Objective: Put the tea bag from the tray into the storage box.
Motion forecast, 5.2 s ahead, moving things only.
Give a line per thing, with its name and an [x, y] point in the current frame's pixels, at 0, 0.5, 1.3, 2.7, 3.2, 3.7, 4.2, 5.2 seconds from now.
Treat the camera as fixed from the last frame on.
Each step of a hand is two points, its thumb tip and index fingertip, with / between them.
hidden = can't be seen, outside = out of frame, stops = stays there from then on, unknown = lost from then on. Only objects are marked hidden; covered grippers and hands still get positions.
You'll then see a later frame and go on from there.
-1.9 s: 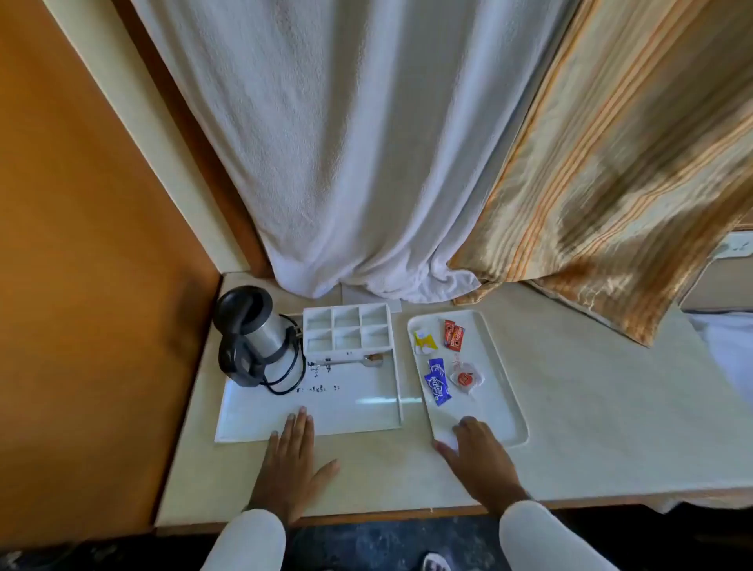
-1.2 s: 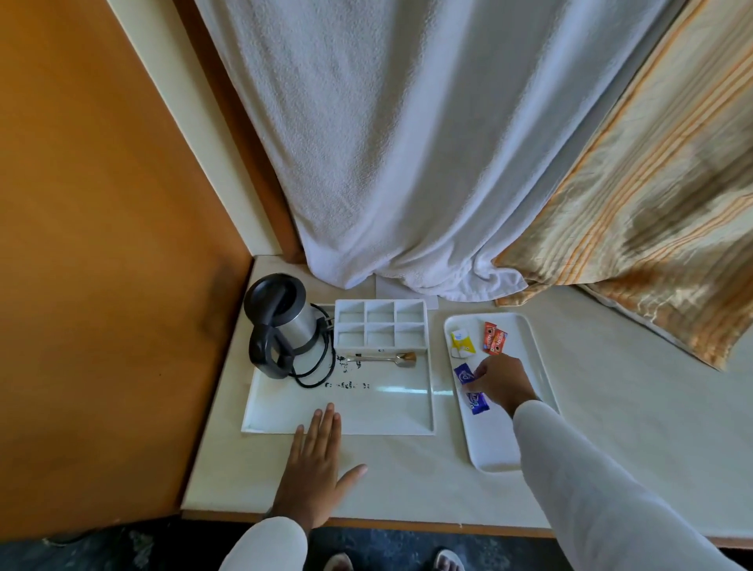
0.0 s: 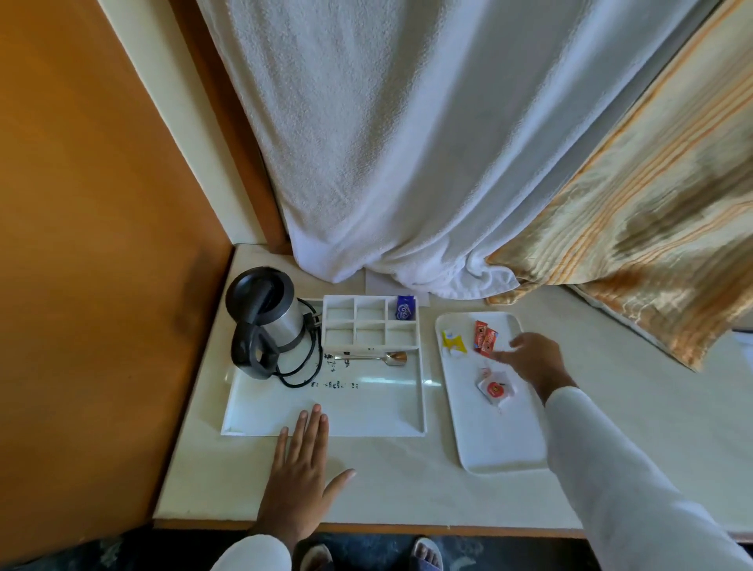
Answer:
white tea bag with red label: [495, 389] [472, 366] [402, 338] stops
yellow tea bag: [454, 343] [454, 343] [447, 338] [368, 304] [374, 310] stops
red sachets: [485, 337] [485, 337] [485, 337] [485, 337] [484, 339] [467, 327] [440, 313] [370, 336]
right hand: [489, 355]/[509, 353] [468, 366]/[482, 368] [454, 336]/[454, 331] [370, 308]/[384, 309] [488, 330]/[501, 350] [469, 332]/[477, 342] [434, 306]/[442, 327] [375, 336]/[379, 336]

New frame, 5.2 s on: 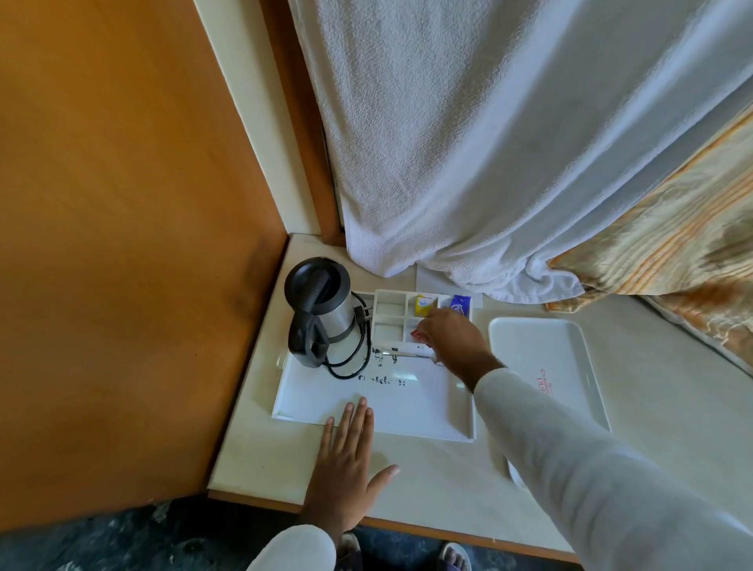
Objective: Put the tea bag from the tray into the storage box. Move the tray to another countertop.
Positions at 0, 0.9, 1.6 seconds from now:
large white tray with kettle and storage box: [376, 378] [376, 375] [382, 396]
left hand: [396, 467]/[367, 412] [290, 355]/[287, 354] [291, 368]/[287, 361]
right hand: [425, 335]/[429, 335] [470, 373]/[473, 368] [488, 398]/[494, 395]

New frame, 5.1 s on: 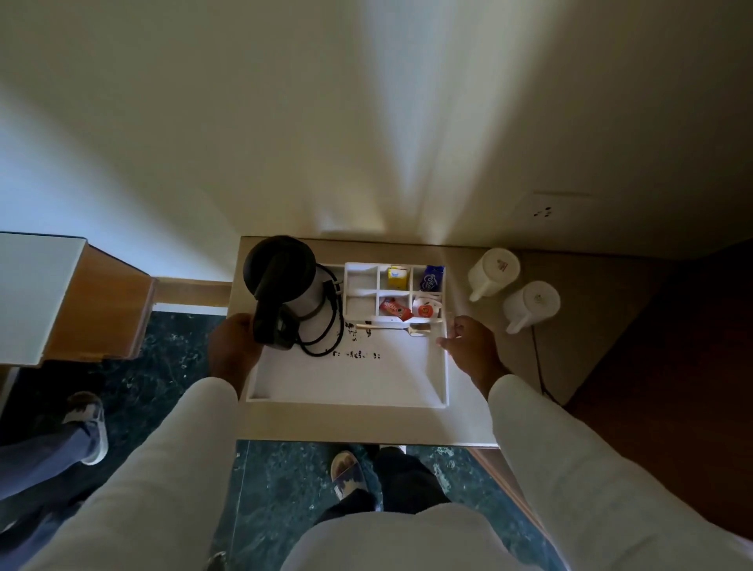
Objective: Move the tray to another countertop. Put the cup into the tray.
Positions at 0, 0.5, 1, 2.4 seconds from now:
white cup: [494, 272] [496, 268] [454, 278] [364, 352]
left hand: [256, 327]/[254, 330] [306, 409]/[295, 384] [327, 411]/[297, 367] [328, 414]/[297, 367]
right hand: [437, 338]/[449, 332] [464, 281]/[470, 293] [435, 320]/[435, 314] [508, 320]/[515, 324]

